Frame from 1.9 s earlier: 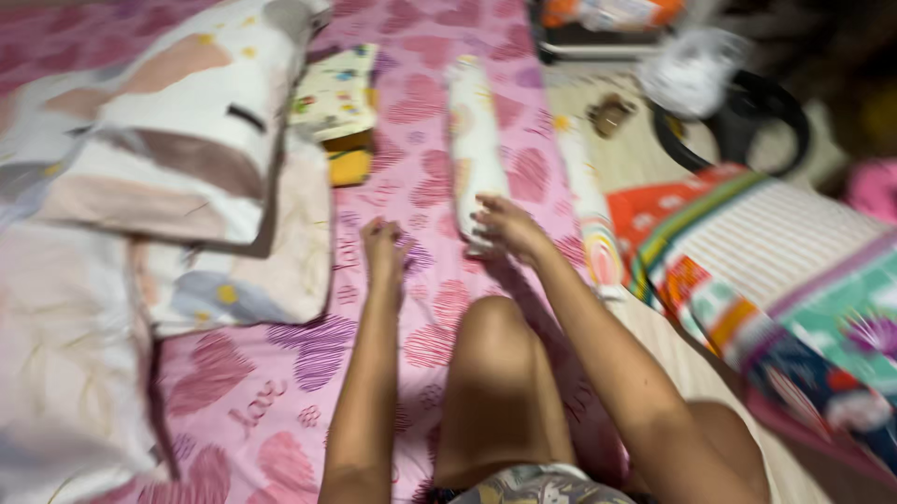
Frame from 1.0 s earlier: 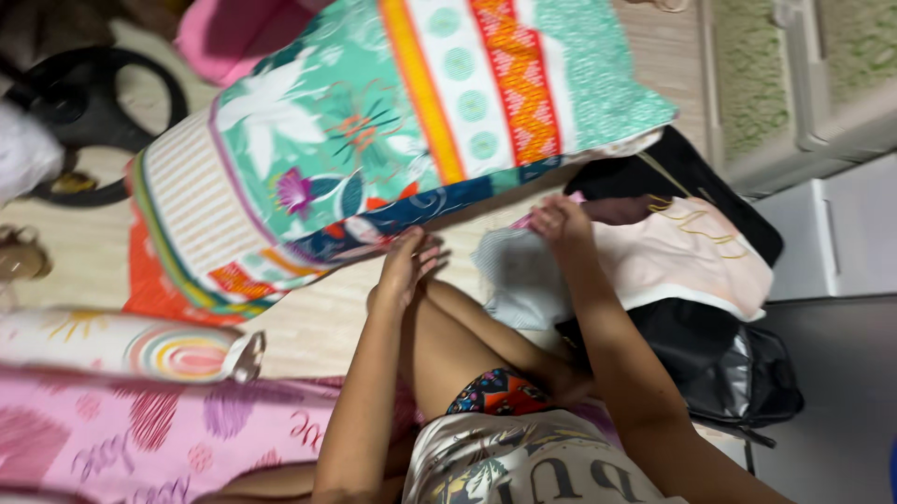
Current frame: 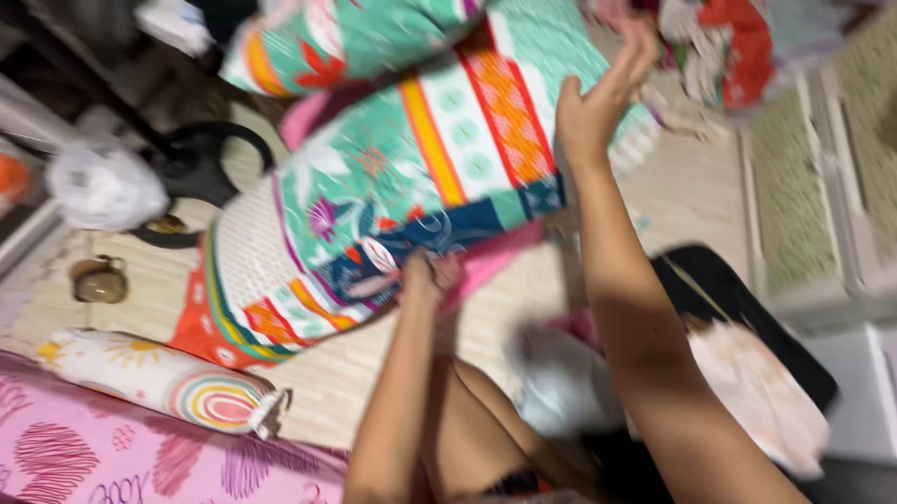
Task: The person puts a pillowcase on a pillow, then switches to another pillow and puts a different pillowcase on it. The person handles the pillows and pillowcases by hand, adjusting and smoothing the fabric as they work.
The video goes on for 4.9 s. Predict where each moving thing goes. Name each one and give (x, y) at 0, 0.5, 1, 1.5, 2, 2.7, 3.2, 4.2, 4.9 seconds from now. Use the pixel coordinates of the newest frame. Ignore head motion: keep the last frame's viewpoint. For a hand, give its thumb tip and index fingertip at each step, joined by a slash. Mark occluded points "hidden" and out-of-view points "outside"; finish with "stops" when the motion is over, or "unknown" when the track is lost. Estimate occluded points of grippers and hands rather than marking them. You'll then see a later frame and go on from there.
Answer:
long teal patterned pillow: (399, 189) (421, 199) (441, 240) stops
teal floral pillowcase: (357, 39) (392, 24) (438, 135) (460, 114) (322, 181) (291, 276) (312, 284) (291, 279) (291, 273)
left hand: (426, 241)/(447, 251) (443, 193)/(452, 195) (175, 343)/(225, 317) (368, 290)/(391, 291) (190, 235)/(169, 226) (367, 377)/(373, 376) (425, 401)/(422, 398) (384, 402)/(376, 399) (319, 324)/(325, 323)
right hand: (569, 75)/(605, 29) (447, 61)/(451, 40) (466, 350)/(459, 338) (548, 128)/(550, 110) (392, 295)/(385, 288) (429, 393)/(420, 380) (432, 412)/(432, 402) (454, 152)/(461, 150) (423, 335)/(419, 319)

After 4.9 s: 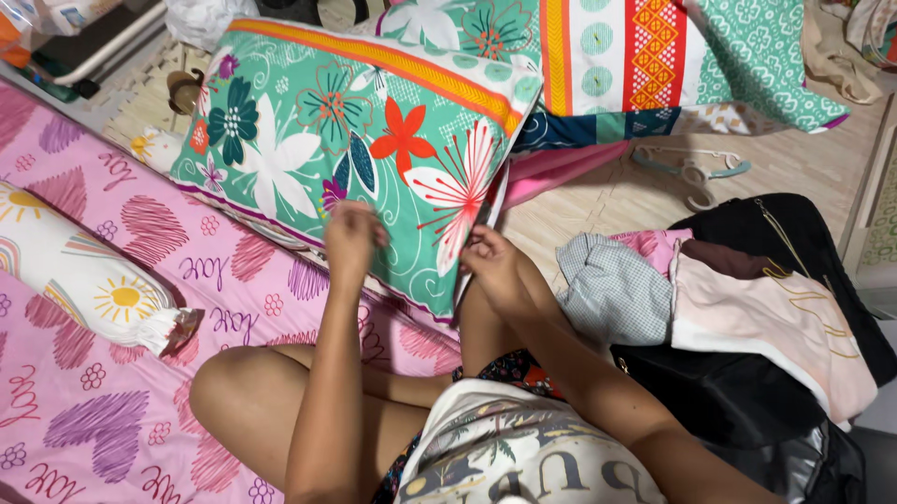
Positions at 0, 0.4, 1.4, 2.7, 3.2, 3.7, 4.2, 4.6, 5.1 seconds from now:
teal floral pillowcase: (350, 147) (342, 147) (318, 138) (319, 163) (327, 156) (319, 163) (269, 159) (326, 184) (326, 181)
pink princess pillow: hidden (449, 255) (439, 267) (464, 226) (474, 227) (488, 250) (447, 253) (488, 225) (506, 202)
left hand: (365, 209)/(370, 211) (394, 263)/(384, 260) (491, 103)/(483, 80) (361, 277)/(370, 274) (277, 204)/(281, 200) (466, 153)/(456, 121) (306, 85)/(309, 77) (318, 102)/(313, 109) (415, 271)/(394, 273)
right hand: (463, 251)/(463, 235) (441, 260)/(468, 232) (443, 153)/(457, 136) (451, 286)/(446, 264) (499, 286)/(487, 269) (481, 151)/(509, 134) (472, 211)/(490, 196) (559, 148)/(578, 125) (451, 283)/(437, 254)

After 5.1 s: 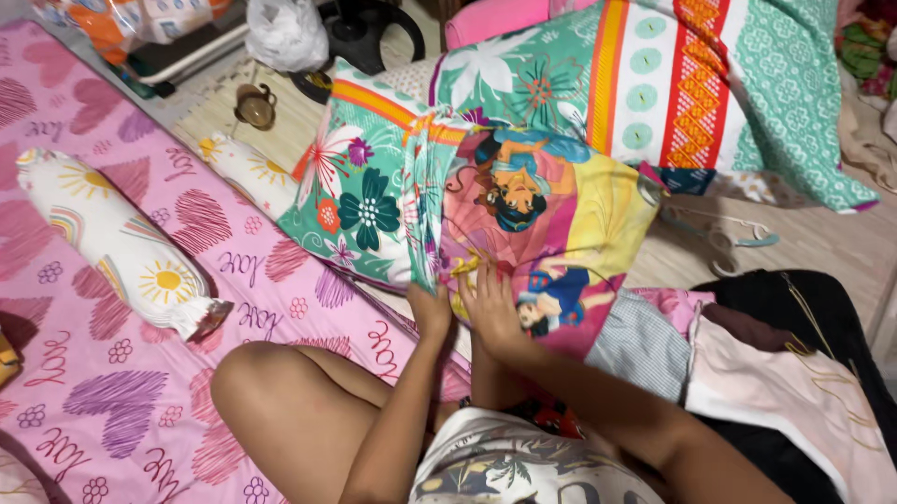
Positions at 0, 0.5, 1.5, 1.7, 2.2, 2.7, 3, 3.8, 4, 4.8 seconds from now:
teal floral pillowcase: (371, 189) (348, 142) (334, 214) (297, 168) (260, 126) (275, 208) (136, 187) (548, 159) (546, 221) hidden
pink princess pillow: (540, 231) (511, 231) (469, 331) (467, 313) (440, 297) (491, 225) (488, 216) (418, 173) stops
left hand: (441, 285)/(420, 285) (335, 223)/(335, 224) (454, 205)/(452, 194) (380, 127)/(369, 135) (223, 92)/(211, 104) (191, 163)/(189, 189) (31, 86)/(74, 79) (454, 193)/(454, 169) (546, 282)/(555, 259) (623, 340)/(629, 345)
right hand: (476, 301)/(467, 271) (490, 291)/(481, 284) (464, 224)/(467, 218) (425, 224)/(440, 205) (431, 290)/(460, 264) (556, 197)/(565, 177) (534, 127)/(564, 94) (604, 179)/(567, 171) (588, 281)/(587, 230) (880, 317)/outside

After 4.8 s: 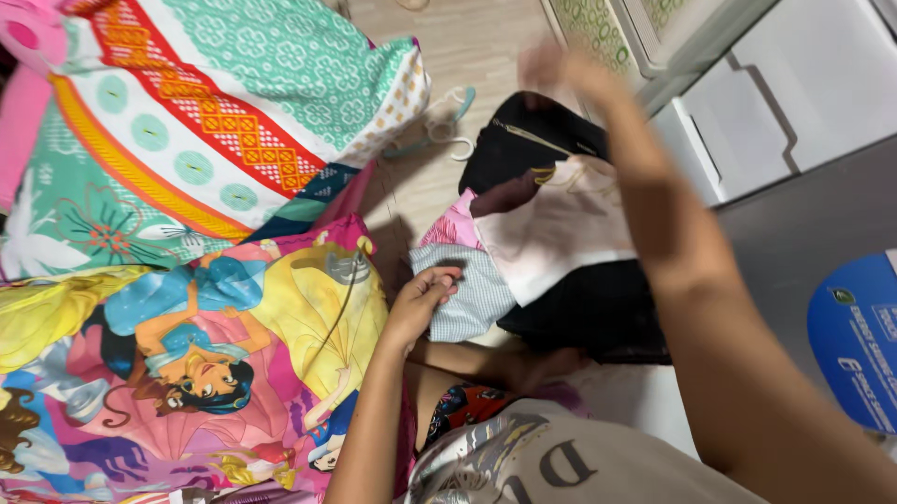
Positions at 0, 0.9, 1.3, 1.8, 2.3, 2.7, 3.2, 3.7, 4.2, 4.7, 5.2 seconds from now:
white and blush pillowcase: (554, 224) (297, 320) outside outside outside outside outside outside outside outside outside
left hand: (448, 281)/(457, 275) (291, 327)/(117, 315) outside outside outside outside outside outside outside outside outside
right hand: (557, 75)/(576, 50) (327, 257)/(306, 268) outside outside outside outside (145, 486)/(150, 481) outside outside outside outside

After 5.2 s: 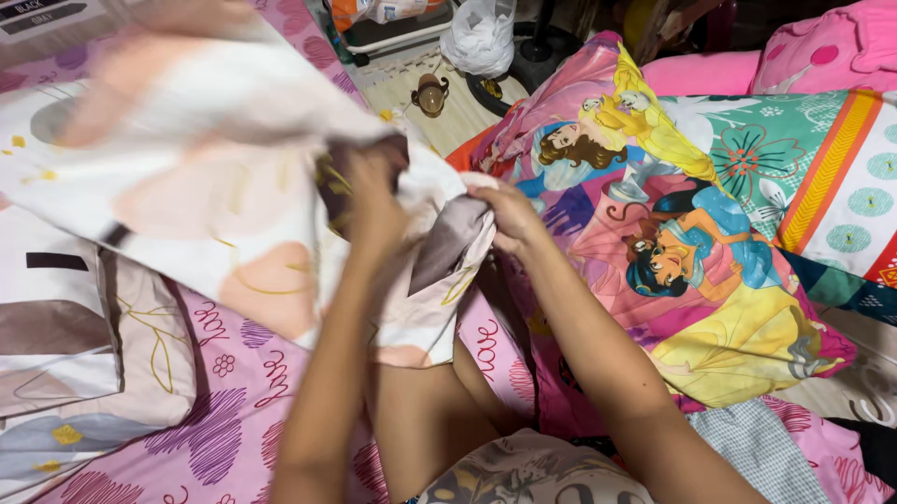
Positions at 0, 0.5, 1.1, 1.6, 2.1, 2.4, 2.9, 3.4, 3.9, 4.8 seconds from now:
pink princess pillow: (652, 238) (652, 238) (621, 253) (584, 282) (597, 273) (538, 206) (537, 336) (528, 355) (543, 320) (543, 306)
white and blush pillowcase: (266, 196) (361, 265) (350, 250) (331, 267) (330, 243) (318, 250) (323, 222) (313, 229) (351, 201) (361, 195)
left hand: (424, 192)/(383, 157) (383, 291)/(383, 284) (361, 253)/(358, 254) (299, 164)/(294, 169) (306, 100)/(303, 108) (283, 119)/(285, 124) (348, 199)/(349, 199) (379, 207)/(384, 206) (363, 271)/(359, 258) (408, 269)/(392, 264)
right hand: (468, 189)/(453, 179) (519, 226)/(528, 201) (578, 170)/(596, 150) (585, 261)/(589, 211) (525, 259)/(519, 205) (563, 238)/(520, 186) (476, 250)/(475, 244) (430, 275)/(413, 242) (462, 199)/(464, 152) (503, 164)/(496, 153)

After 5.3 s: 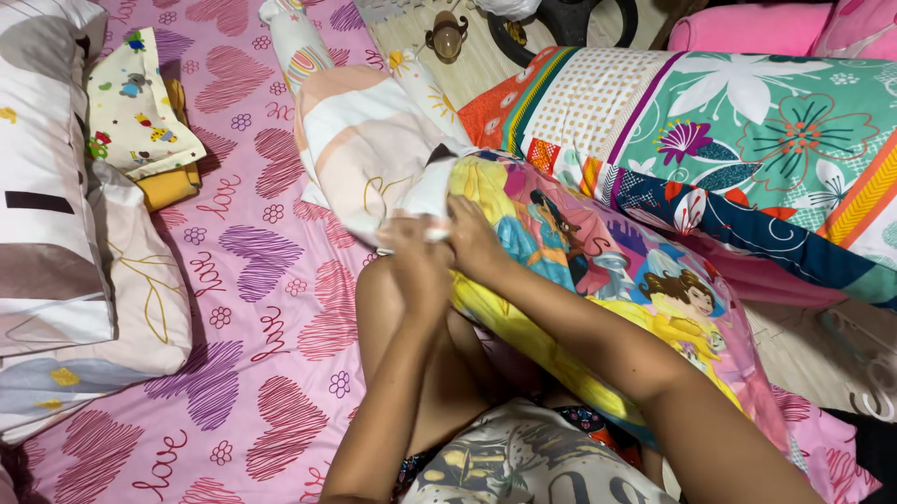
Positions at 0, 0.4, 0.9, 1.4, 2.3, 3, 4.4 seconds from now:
pink princess pillow: (603, 287) (599, 301) (579, 301) (627, 297) (576, 278) (594, 277) (557, 260)
white and blush pillowcase: (378, 154) (377, 156) (369, 159) (442, 172) (404, 139) (430, 140) (352, 150)
left hand: (437, 237)/(430, 218) (467, 289)/(453, 275) (456, 184)/(440, 165) (616, 133)/(608, 126) (380, 190)/(372, 178) (438, 211)/(445, 192) (250, 145)/(255, 138)
right hand: (437, 244)/(422, 223) (467, 227)/(454, 218) (527, 198)/(546, 205) (633, 117)/(628, 95) (458, 254)/(445, 240) (460, 206)/(461, 183) (454, 258)/(442, 234)

